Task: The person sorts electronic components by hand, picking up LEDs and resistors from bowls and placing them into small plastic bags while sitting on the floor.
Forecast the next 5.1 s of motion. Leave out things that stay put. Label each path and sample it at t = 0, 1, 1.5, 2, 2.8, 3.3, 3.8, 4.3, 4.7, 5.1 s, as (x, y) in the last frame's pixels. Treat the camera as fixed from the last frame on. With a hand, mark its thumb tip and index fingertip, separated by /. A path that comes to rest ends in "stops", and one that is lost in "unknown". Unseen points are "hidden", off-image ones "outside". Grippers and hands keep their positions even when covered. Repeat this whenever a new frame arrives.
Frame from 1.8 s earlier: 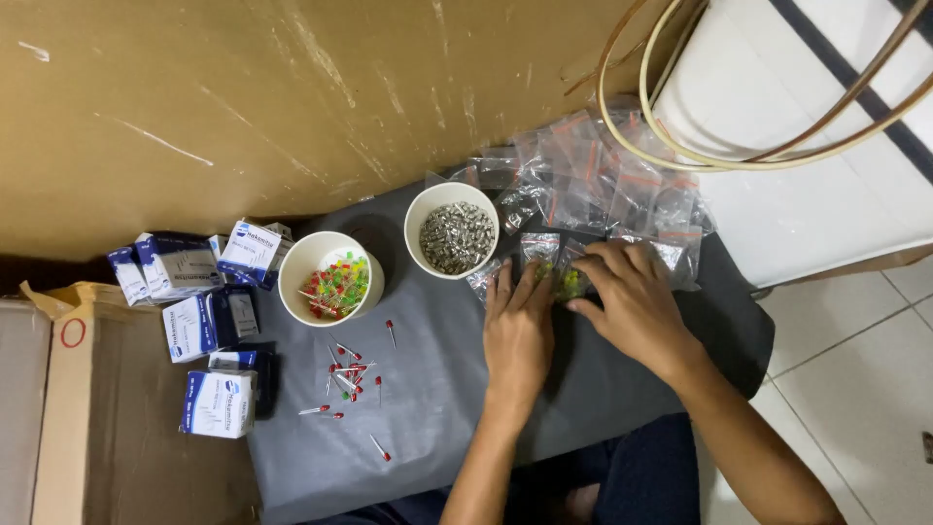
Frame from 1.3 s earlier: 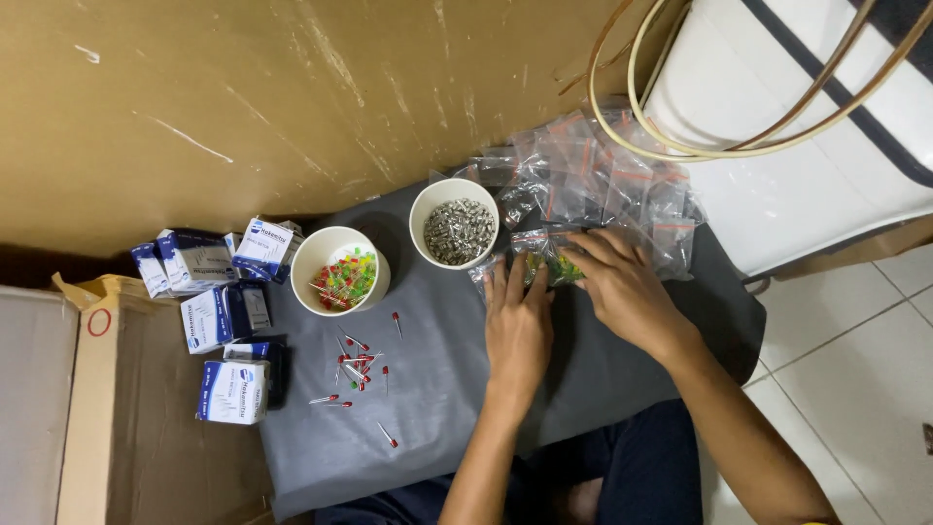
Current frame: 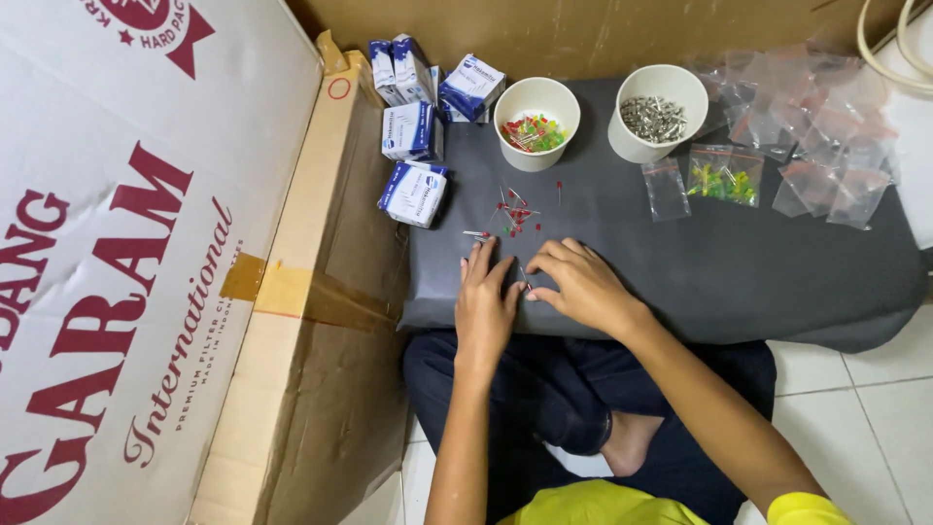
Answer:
red LED: hidden hidden hidden hidden (532, 206) (543, 199) (571, 207) (635, 242) (649, 232) (650, 228)
red LED: hidden hidden hidden hidden hidden (511, 207) (508, 195) (631, 222) (637, 217) (635, 214)
left hand: (525, 289)/(514, 261) (519, 221)/(524, 200) (520, 212)/(526, 194) (524, 217)/(524, 209) (525, 216)/(521, 214) (512, 210)/(510, 208) (506, 200)/(509, 190) (633, 228)/(632, 218) (634, 223)/(632, 216) (638, 219)/(633, 206)
right hand: (536, 299)/(532, 273) (550, 204)/(541, 187) (545, 194)/(536, 182) (543, 209)/(537, 203) (546, 202)/(541, 200) (550, 199)/(548, 197) (580, 210)/(580, 208) (651, 243)/(641, 236) (664, 228)/(654, 226) (665, 238)/(657, 226)

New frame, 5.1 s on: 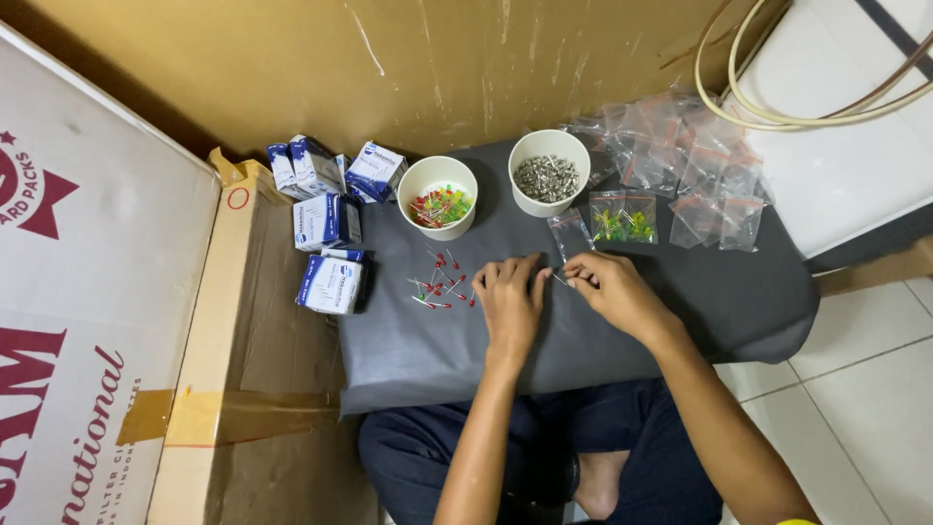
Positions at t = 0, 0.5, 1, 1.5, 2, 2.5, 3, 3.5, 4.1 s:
red LED: hidden hidden hidden (479, 298) (477, 300) (498, 279) (576, 281) (557, 275) (556, 280)
left hand: (548, 271)/(541, 259) (543, 287)/(542, 277) (534, 276)/(535, 265) (447, 307)/(452, 295) (457, 305)/(454, 296) (479, 287)/(480, 291) (545, 279)/(543, 276) (549, 294)/(544, 274) (544, 292)/(548, 277)
right hand: (577, 285)/(567, 275) (569, 291)/(558, 278) (563, 289)/(554, 280) (494, 296)/(477, 297) (484, 299)/(482, 298) (509, 280)/(505, 280) (580, 287)/(573, 280) (569, 281)/(563, 272) (571, 287)/(563, 276)

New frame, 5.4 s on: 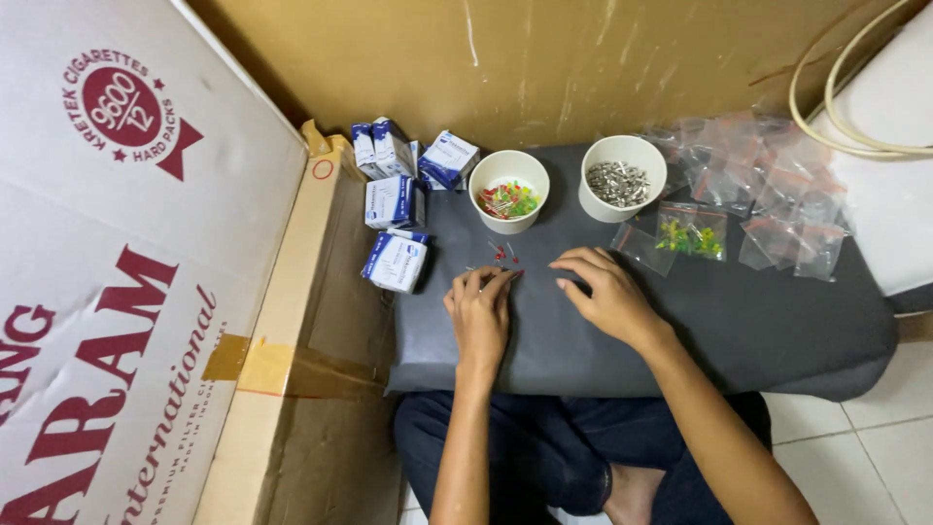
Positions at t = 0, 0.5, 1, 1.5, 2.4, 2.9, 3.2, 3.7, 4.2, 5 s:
red LED: hidden hidden (506, 264) (506, 270) (511, 276) (622, 266) (637, 273) (628, 277) (619, 277) (633, 285)
red LED: hidden hidden hidden (473, 269) (480, 271) (584, 278) (600, 273) (604, 275) (610, 275) (612, 278)
left hand: (509, 287)/(516, 278) (479, 284)/(483, 267) (485, 278)/(486, 277) (483, 281)/(483, 281) (480, 272)/(483, 274) (580, 285)/(581, 280) (600, 283)/(598, 277) (604, 289)/(603, 280) (608, 298)/(610, 279) (606, 290)/(606, 279)
right hand: (562, 281)/(553, 267) (523, 278)/(519, 273) (516, 271)/(510, 269) (514, 277)/(507, 276) (520, 272)/(512, 277) (633, 269)/(626, 263) (643, 279)/(634, 273) (642, 289)/(629, 274) (637, 294)/(627, 277) (648, 286)/(641, 270)

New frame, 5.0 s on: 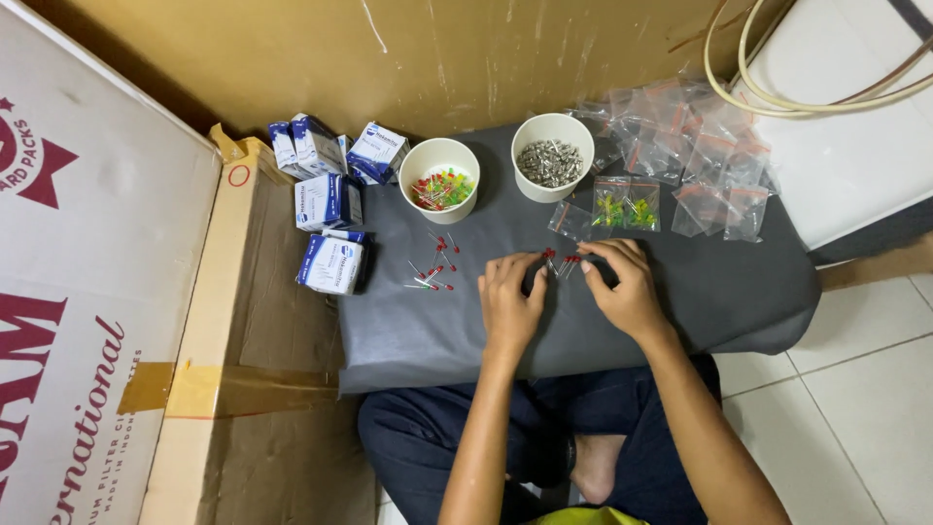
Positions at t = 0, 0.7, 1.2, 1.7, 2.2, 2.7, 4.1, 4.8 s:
left hand: (545, 271)/(544, 259) (541, 279)/(538, 272) (532, 282)/(539, 277) (534, 282)/(540, 278) (535, 282)/(541, 277) (533, 279)/(539, 275) (512, 279)/(522, 266) (397, 277)/(406, 266)
right hand: (586, 262)/(577, 247) (597, 270)/(584, 262) (568, 313)/(567, 276) (575, 286)/(571, 268) (577, 277)/(572, 263) (584, 257)/(574, 257) (580, 254)/(569, 243) (438, 259)/(418, 261)

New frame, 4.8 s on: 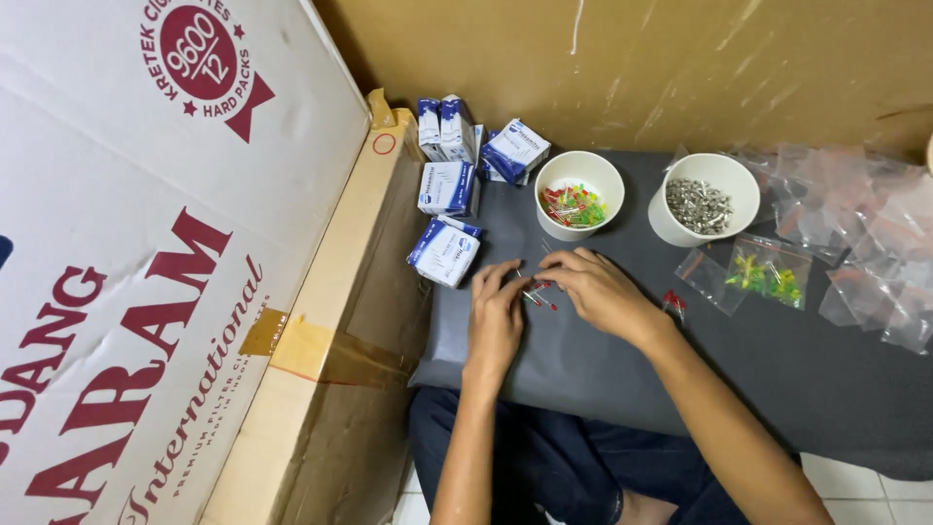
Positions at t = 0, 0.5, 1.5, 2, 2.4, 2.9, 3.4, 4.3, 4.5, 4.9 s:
red LED: hidden (538, 278) (557, 264) (671, 312) (718, 320) (693, 316) (690, 320) hidden hidden hidden
red LED: hidden hidden (520, 265) (633, 308) (674, 308) (673, 312) (675, 311) hidden hidden hidden
left hand: (521, 292)/(533, 284) (523, 281)/(527, 270) (514, 267)/(515, 278) (629, 315)/(625, 321) (672, 313)/(663, 316) (670, 318)/(663, 321) (667, 319)/(664, 316) (584, 314)/(585, 304) (520, 312)/(523, 302) (506, 311)/(503, 304)
right hand: (564, 285)/(542, 281) (546, 275)/(544, 277) (563, 270)/(558, 275) (684, 316)/(675, 308) (726, 331)/(721, 324) (706, 331)/(702, 319) (713, 341)/(703, 323) (656, 323)/(645, 305) (565, 327)/(548, 316) (543, 313)/(544, 311)

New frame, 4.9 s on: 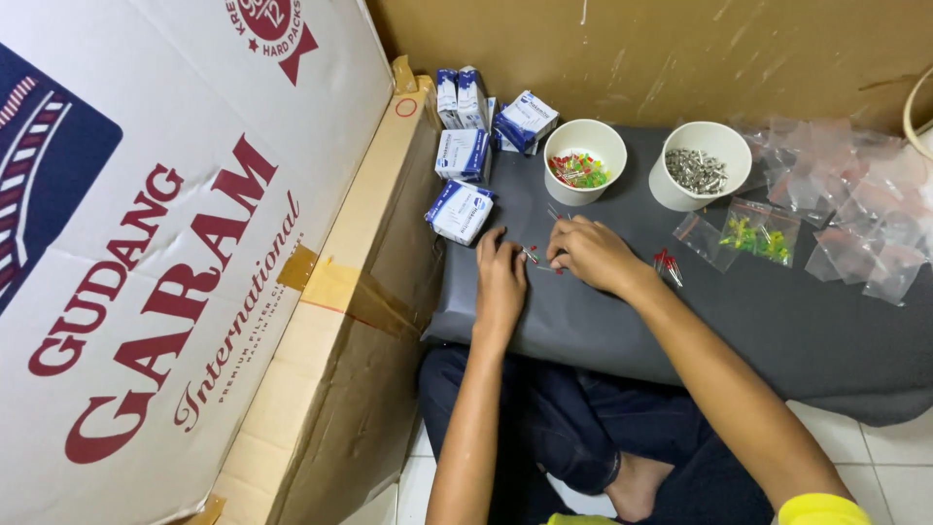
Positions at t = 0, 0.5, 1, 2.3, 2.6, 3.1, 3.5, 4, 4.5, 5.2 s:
red LED: hidden (554, 238) (568, 243) (693, 264) (712, 262) (701, 267) (703, 267) (703, 267) (707, 266) hidden
red LED: hidden hidden (538, 245) (657, 257) (682, 262) (680, 263) (680, 262) (682, 263) (687, 263) hidden
left hand: (524, 259)/(521, 252) (545, 244)/(540, 243) (538, 246)/(533, 251) (654, 266)/(647, 265) (686, 271)/(681, 269) (683, 279)/(677, 274) (690, 278)/(682, 276) (678, 275)/(675, 266) (680, 275)/(679, 265) (585, 246)/(582, 240)
right hand: (556, 264)/(557, 262) (560, 236)/(563, 233) (576, 248)/(571, 243) (698, 264)/(700, 258) (715, 275)/(719, 268) (706, 276)/(709, 269) (707, 276)/(710, 270) (710, 275)/(711, 266) (721, 271)/(722, 260) (633, 240)/(629, 222)

